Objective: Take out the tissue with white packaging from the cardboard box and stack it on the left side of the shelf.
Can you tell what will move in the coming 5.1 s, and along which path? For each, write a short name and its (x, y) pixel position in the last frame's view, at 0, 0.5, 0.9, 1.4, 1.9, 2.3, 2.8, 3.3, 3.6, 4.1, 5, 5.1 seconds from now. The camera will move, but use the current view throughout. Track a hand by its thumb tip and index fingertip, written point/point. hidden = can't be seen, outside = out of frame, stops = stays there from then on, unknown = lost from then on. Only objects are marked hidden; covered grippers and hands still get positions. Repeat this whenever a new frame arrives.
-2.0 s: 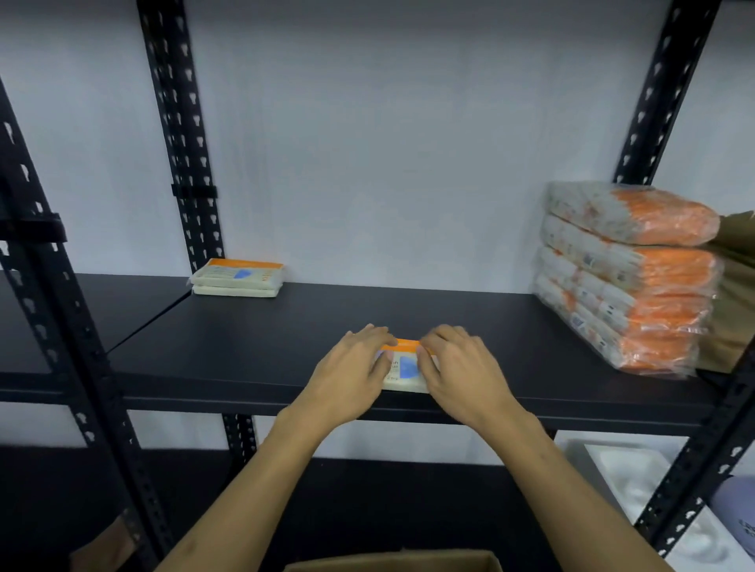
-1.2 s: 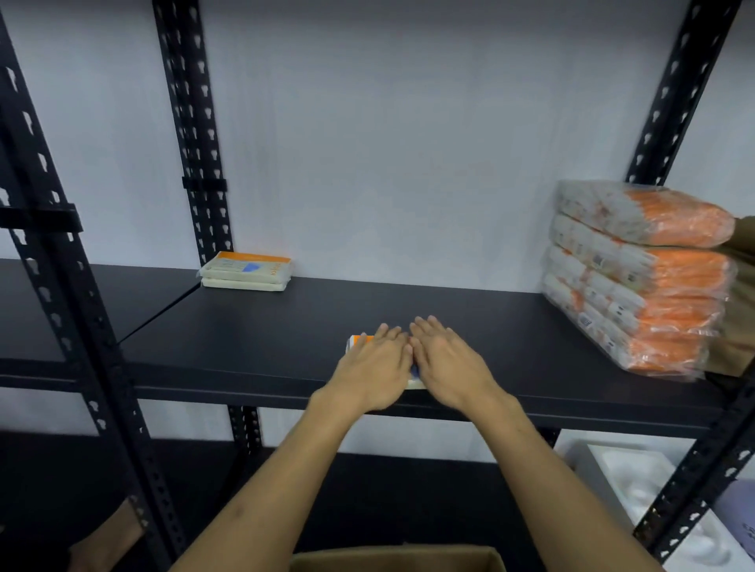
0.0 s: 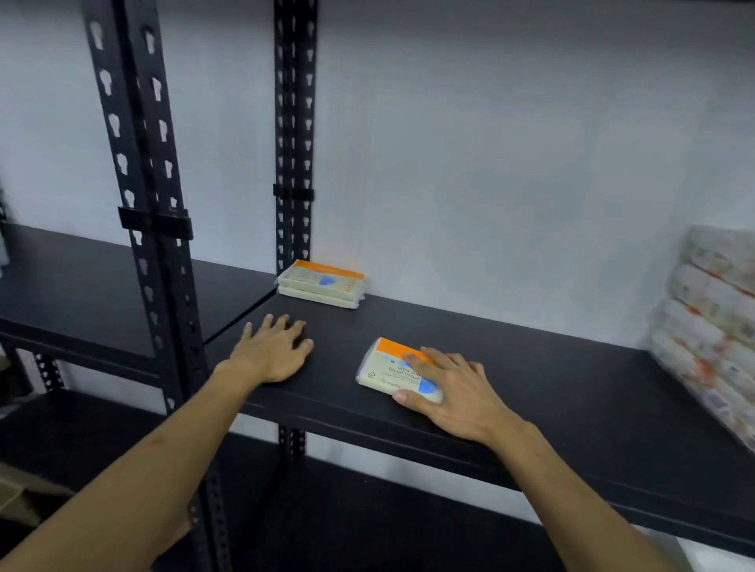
white tissue pack with orange stripe: (401, 370) (372, 314) (331, 277) (317, 272) (316, 270) (315, 270) (322, 272) stops
left hand: (309, 336)/(301, 318) (308, 340)/(301, 317) (314, 333)/(302, 312) (313, 331)/(302, 309) (312, 331)/(302, 309) (312, 330)/(303, 308) (312, 331)/(302, 309) (312, 331)/(301, 308) (312, 330)/(300, 310) (323, 356)/(308, 339) outside outside
right hand: (401, 391)/(407, 352) (370, 326)/(380, 302) (316, 281)/(331, 271) (305, 276)/(314, 262) (307, 283)/(309, 264) (306, 284)/(308, 262) (339, 309)/(359, 267) (343, 308)/(371, 269) (397, 331)/(415, 321) (481, 392)/(490, 400) outside outside

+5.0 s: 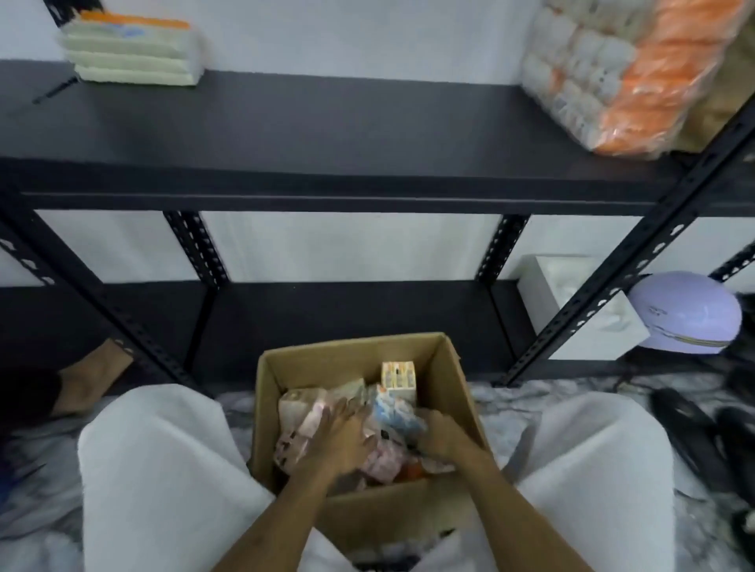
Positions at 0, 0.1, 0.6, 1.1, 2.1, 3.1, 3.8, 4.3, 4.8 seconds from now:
white tissue pack with orange stripe: hidden hidden (426, 452) (405, 394) (350, 151) (342, 142) (330, 144) (251, 128) (178, 52)
left hand: (374, 431)/(369, 397) (375, 439)/(367, 411) (392, 428)/(388, 408) (385, 382)/(373, 376) (322, 106)/(306, 117) (331, 106)/(335, 95) (282, 125)/(290, 105) (164, 105)/(151, 94) (139, 101)/(99, 84)
right hand: (404, 427)/(407, 417) (405, 459)/(413, 453) (428, 414)/(424, 426) (425, 360)/(429, 354) (390, 120)/(403, 119) (347, 112)/(347, 97) (369, 125)/(378, 107) (238, 137)/(256, 107) (171, 69)/(174, 38)

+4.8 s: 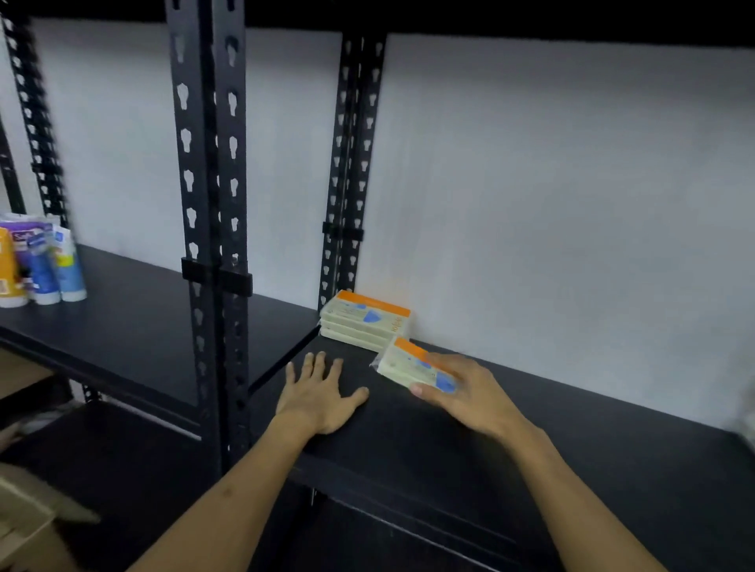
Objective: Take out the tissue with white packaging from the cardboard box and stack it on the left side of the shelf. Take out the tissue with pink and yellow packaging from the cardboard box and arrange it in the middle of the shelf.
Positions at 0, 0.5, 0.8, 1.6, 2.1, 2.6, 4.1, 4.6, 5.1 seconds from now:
white tissue pack with orange stripe: (416, 368) (366, 309) (363, 307) (368, 305) stops
left hand: (365, 385)/(337, 354) (364, 386)/(338, 354) (364, 385)/(339, 355) (363, 384)/(338, 354) (365, 384)/(338, 355) (358, 394)/(335, 373) outside outside outside
right hand: (413, 391)/(417, 357) (347, 320)/(364, 301) (348, 319)/(363, 297) (381, 302)/(391, 283) (483, 407)/(491, 389) (562, 481)/(566, 461) outside outside outside

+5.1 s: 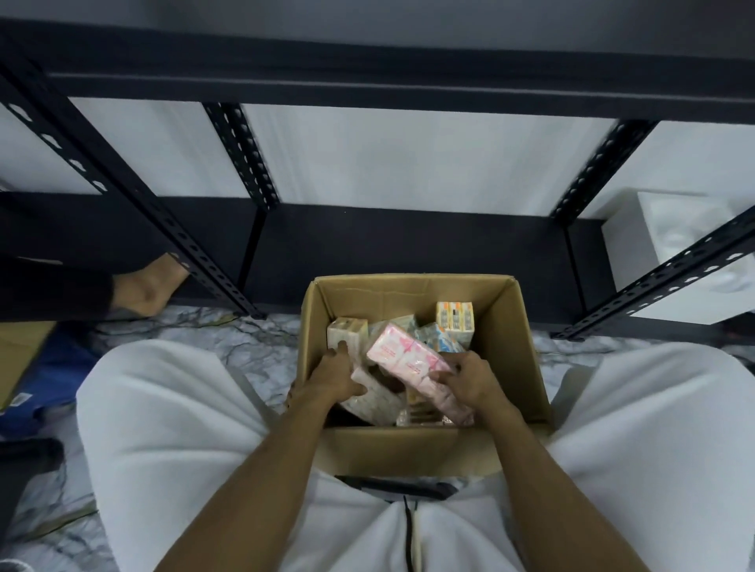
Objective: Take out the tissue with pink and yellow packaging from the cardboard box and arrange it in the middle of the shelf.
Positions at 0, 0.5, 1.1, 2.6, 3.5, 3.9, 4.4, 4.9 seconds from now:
pink tissue multipack: (368, 397) (378, 348) outside outside outside outside outside outside
pink tissue multipack: (420, 373) (470, 337) outside outside outside outside outside outside
left hand: (364, 389)/(339, 342) (373, 330)/(349, 302) outside outside outside outside outside outside
right hand: (430, 375)/(435, 362) (486, 342)/(484, 332) outside outside (610, 46)/outside outside outside outside

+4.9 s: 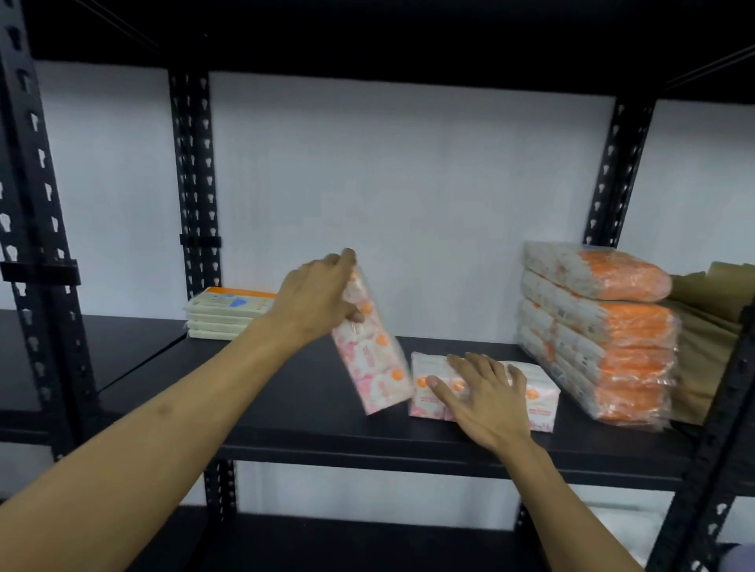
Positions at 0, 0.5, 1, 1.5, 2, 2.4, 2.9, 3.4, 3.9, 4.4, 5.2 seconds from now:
pink tissue multipack: (367, 340) (343, 383) (340, 383) (342, 352) (348, 326) stops
pink tissue multipack: (484, 393) (485, 392) (485, 394) (458, 359) (444, 333) stops
left hand: (363, 313)/(349, 263) (327, 388)/(279, 364) (385, 401)/(367, 348) (380, 362)/(364, 324) (380, 334)/(367, 306) (380, 334)/(365, 305) (380, 374)/(360, 347) (372, 431)/(355, 403) outside outside outside
right hand: (437, 378)/(450, 358) (432, 385)/(448, 361) (444, 403)/(466, 350) (421, 368)/(440, 333) (411, 340)/(429, 312) (411, 338)/(430, 309) (416, 373)/(438, 344) (427, 432)/(434, 413) outside outside outside

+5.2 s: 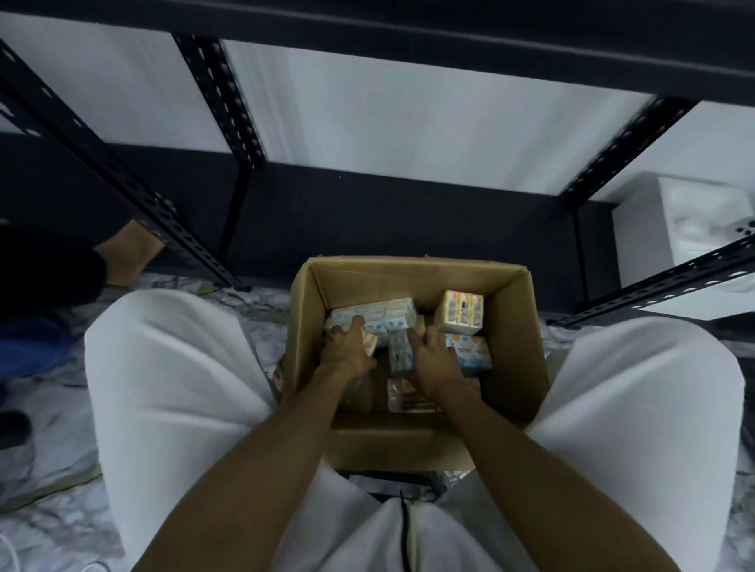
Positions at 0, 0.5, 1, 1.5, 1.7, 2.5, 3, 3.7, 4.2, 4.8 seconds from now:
yellow tissue multipack: (360, 351) (371, 370) (377, 334) outside outside outside outside outside hidden outside
blue tissue multipack: (441, 353) (441, 366) (579, 402) hidden outside outside outside hidden hidden hidden
left hand: (377, 360)/(362, 319) (382, 349)/(368, 308) (312, 262)/(304, 212) outside outside outside outside outside outside outside
right hand: (405, 371)/(410, 324) (416, 349)/(444, 319) (571, 281)/(588, 234) unknown

